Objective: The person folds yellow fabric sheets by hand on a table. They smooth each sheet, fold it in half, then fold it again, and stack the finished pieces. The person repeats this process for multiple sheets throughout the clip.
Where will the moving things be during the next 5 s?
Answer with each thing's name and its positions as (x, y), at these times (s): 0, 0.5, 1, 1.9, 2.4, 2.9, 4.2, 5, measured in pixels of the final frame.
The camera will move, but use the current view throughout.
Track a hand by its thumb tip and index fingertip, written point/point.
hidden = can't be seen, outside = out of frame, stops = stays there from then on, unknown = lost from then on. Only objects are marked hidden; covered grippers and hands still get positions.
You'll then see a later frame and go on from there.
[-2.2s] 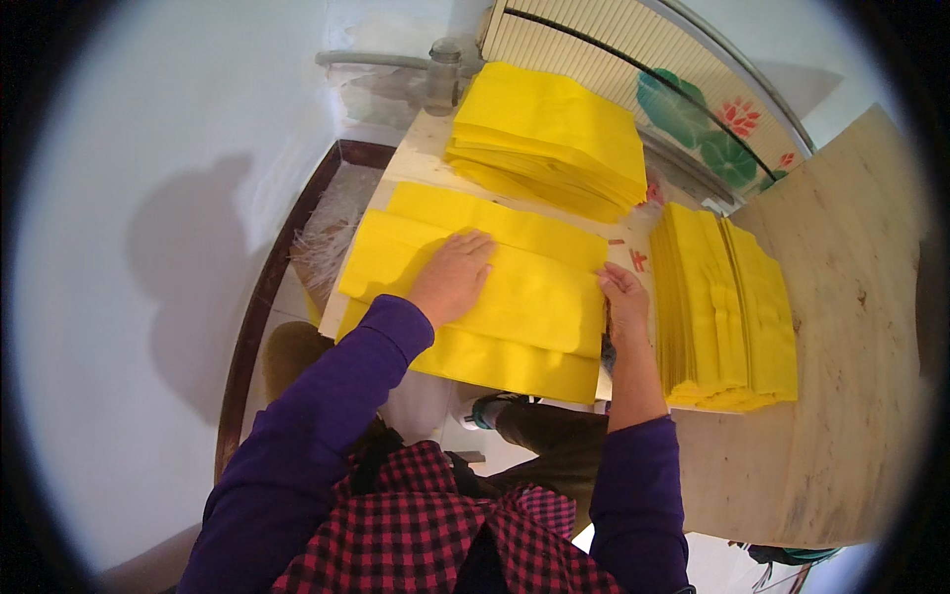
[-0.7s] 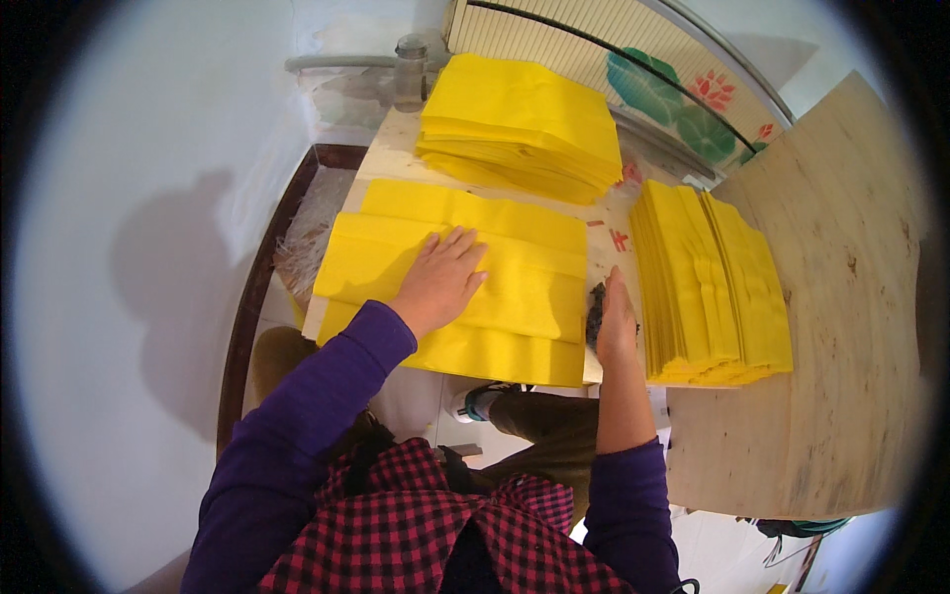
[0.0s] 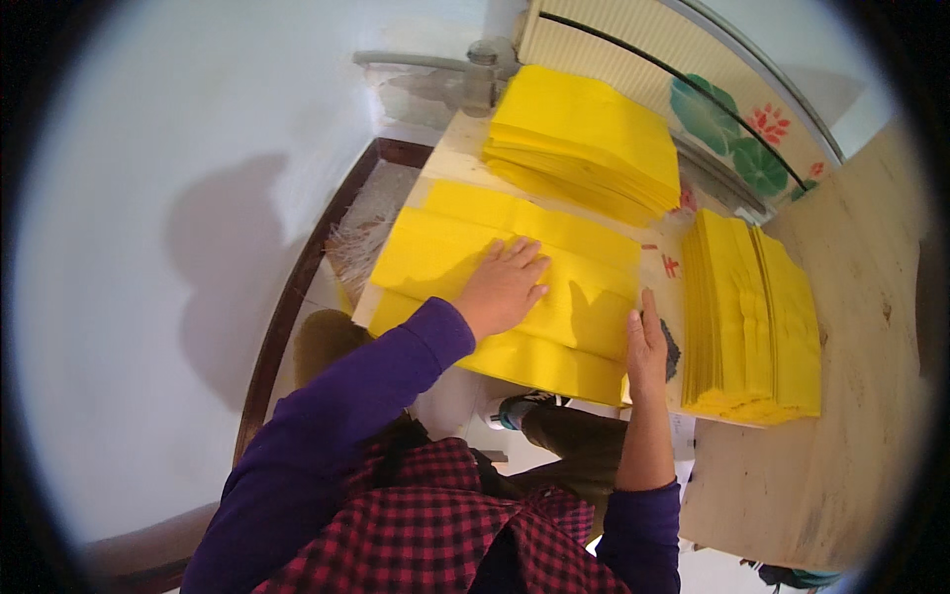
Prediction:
left hand: (541, 289)/(542, 260) (485, 285)/(493, 261) (375, 266)/(376, 263) (398, 258)/(392, 262) (395, 255)/(394, 259) (391, 252)/(392, 255) (486, 276)/(481, 234) (485, 276)/(484, 234)
right hand: (619, 312)/(635, 290) (571, 302)/(589, 266) (572, 303)/(592, 270) (571, 304)/(592, 271) (569, 305)/(591, 272) (571, 309)/(587, 275) (489, 271)/(529, 243) (468, 258)/(508, 228)

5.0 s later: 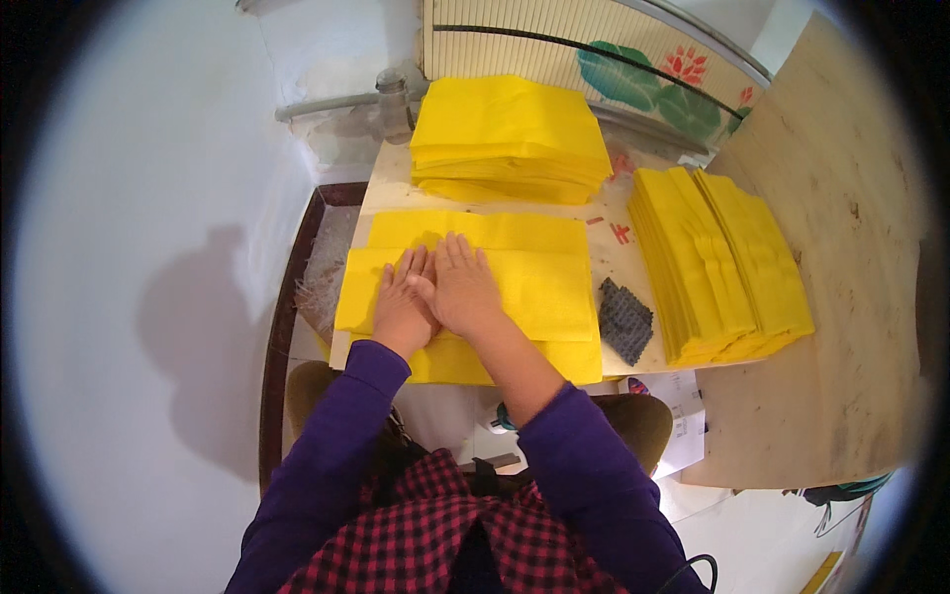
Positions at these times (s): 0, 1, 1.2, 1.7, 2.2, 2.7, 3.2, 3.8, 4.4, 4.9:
folded yellow fabric piece: (465, 294) (466, 293) (465, 294) (470, 296) (472, 293) (478, 293) (467, 276) (528, 346) (710, 282) (760, 246)
left hand: (441, 293)/(430, 255) (403, 275)/(381, 242) (471, 275)/(460, 239) (394, 272)/(372, 243) (353, 296)/(336, 257) (389, 325)/(374, 280) (437, 355)/(449, 343) (415, 291)/(441, 274) (655, 198)/(657, 191) (741, 157)/(740, 158)
right hand: (418, 281)/(450, 243) (525, 277)/(559, 248) (474, 276)/(502, 243) (544, 291)/(574, 261) (542, 264)/(549, 251) (543, 272)/(549, 256) (546, 233)/(548, 221) (630, 359)/(631, 344) (753, 371)/(755, 362) (801, 290)/(801, 287)

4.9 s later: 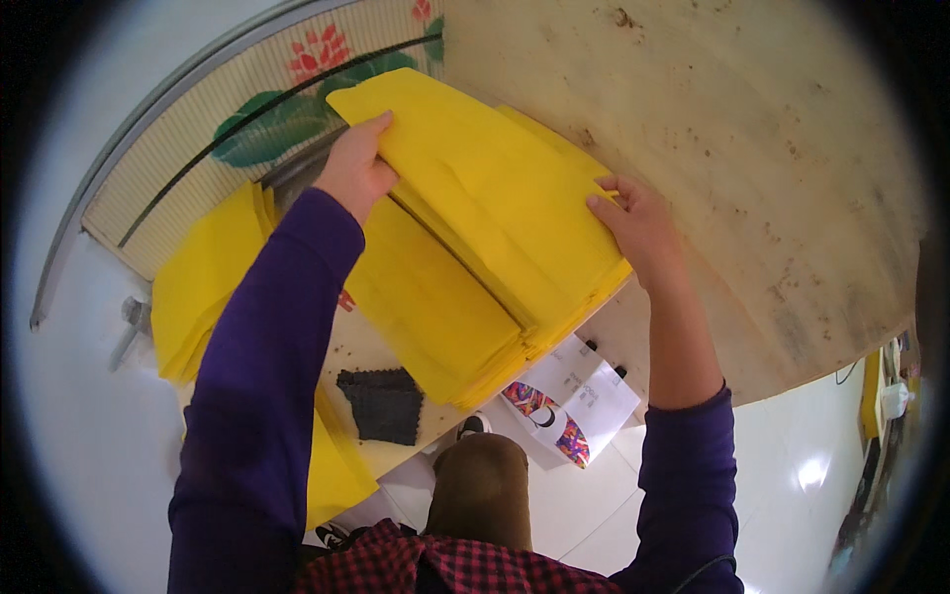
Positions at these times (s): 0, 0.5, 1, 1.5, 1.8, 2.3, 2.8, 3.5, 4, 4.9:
folded yellow fabric piece: (487, 193) (502, 217) (504, 219) (499, 218) (498, 219) (499, 218) (497, 218) (487, 200) stops
small dark grey cloth: (382, 405) (382, 405) (382, 405) (382, 405) (382, 405) (382, 405) (382, 405) (382, 405) (373, 404) (421, 327)
left hand: (387, 111)/(397, 107) (415, 135)/(424, 134) (407, 141)/(405, 141) (376, 152)/(359, 143) (394, 164)/(391, 159) (403, 167)/(395, 166) (399, 172)/(392, 169) (297, 231)/(288, 204) (214, 511)/(204, 496) (259, 573)/(249, 567)
right hand: (592, 200)/(596, 188) (580, 217)/(577, 196) (586, 227)/(586, 208) (587, 229)/(585, 209) (585, 233)/(584, 212) (583, 235)/(584, 213) (583, 233)/(582, 212) (591, 284)/(591, 264) (397, 418)/(393, 402) (415, 297)/(428, 289)

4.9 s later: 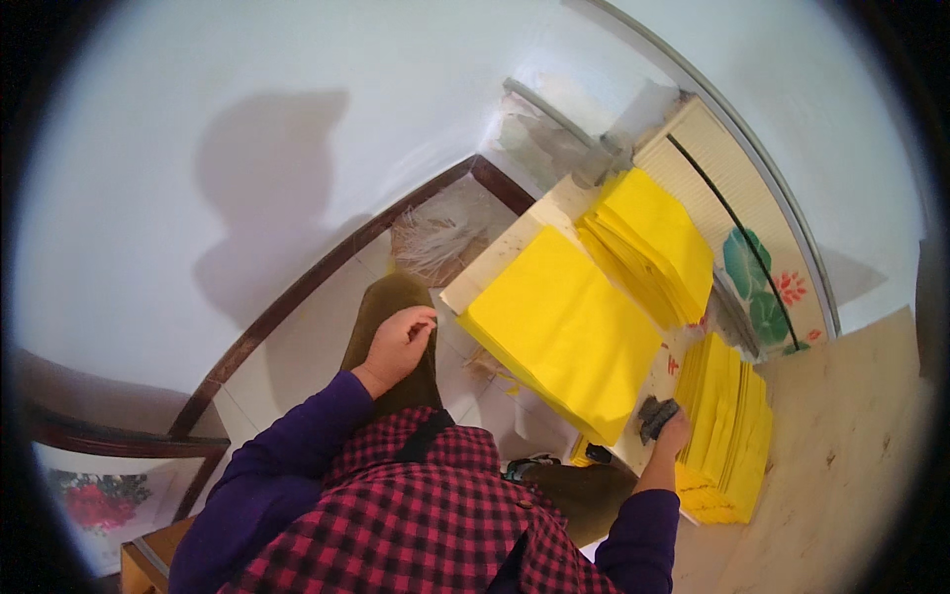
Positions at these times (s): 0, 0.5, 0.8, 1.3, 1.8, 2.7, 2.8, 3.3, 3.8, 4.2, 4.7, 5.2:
left hand: (430, 327)/(434, 315) (425, 331)/(432, 320) (426, 322)/(436, 312) (504, 292)/(504, 289) (530, 260)/(534, 258) (531, 267)/(535, 263) (531, 264)/(535, 261) (530, 260)/(536, 258) (525, 261)/(531, 260) (523, 261)/(533, 260) (512, 282)/(529, 279) (494, 316)/(514, 304)
right hand: (675, 408)/(675, 412) (660, 401)/(663, 400) (639, 412)/(645, 405) (627, 404)/(625, 399) (641, 370)/(644, 363) (635, 373)/(636, 367) (637, 376)/(639, 370) (637, 385)/(638, 380) (626, 392)/(628, 385) (631, 392)/(632, 385) (626, 401)/(632, 391) (605, 417)/(616, 403)

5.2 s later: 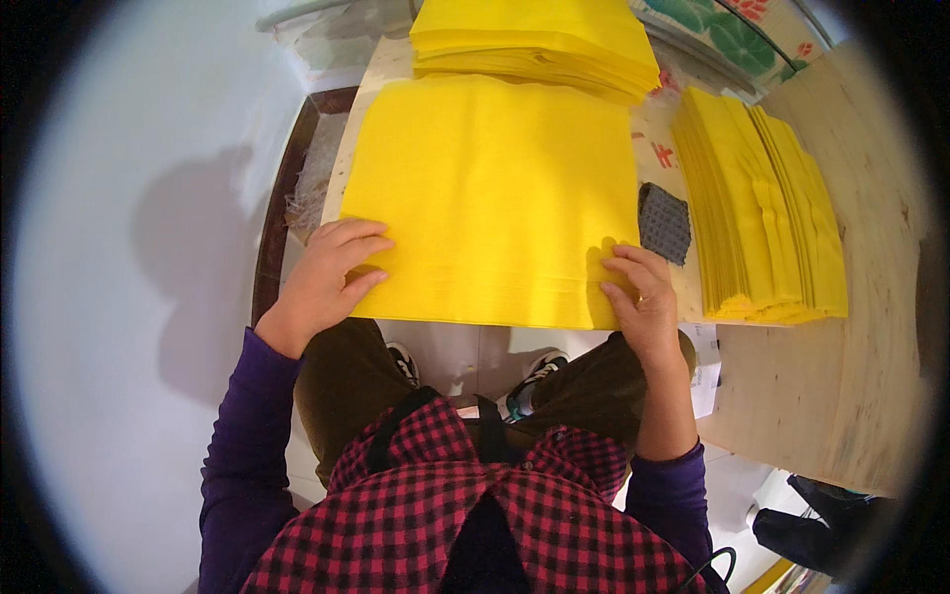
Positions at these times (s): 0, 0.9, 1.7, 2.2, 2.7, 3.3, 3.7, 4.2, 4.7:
left hand: (373, 277)/(382, 245) (370, 279)/(379, 255) (377, 276)/(389, 251) (460, 285)/(483, 260) (569, 285)/(585, 263) (556, 296)/(575, 267) stops
right hand: (609, 288)/(612, 264) (608, 286)/(607, 277) (642, 286)/(638, 276) (644, 301)/(643, 285) (609, 312)/(616, 281) (613, 315)/(618, 282) (658, 237)/(664, 226) (658, 251)/(659, 236) (610, 320)/(620, 255)

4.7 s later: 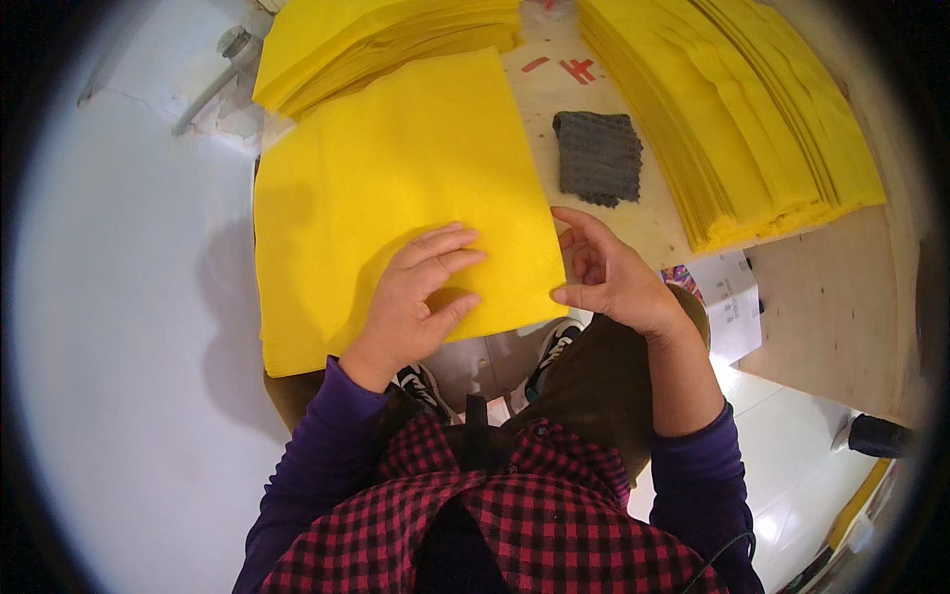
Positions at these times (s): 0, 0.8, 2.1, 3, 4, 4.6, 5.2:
left hand: (473, 300)/(479, 259) (483, 323)/(483, 252) (474, 292)/(475, 257) (469, 283)/(474, 254) (476, 287)/(478, 256) (483, 314)/(480, 254) (441, 278)/(450, 242)
right hand: (555, 300)/(551, 216) (536, 270)/(566, 181) (542, 238)/(545, 214) (549, 269)/(553, 263) (531, 254)/(531, 247) (549, 247)/(528, 256) (529, 235)/(512, 231)

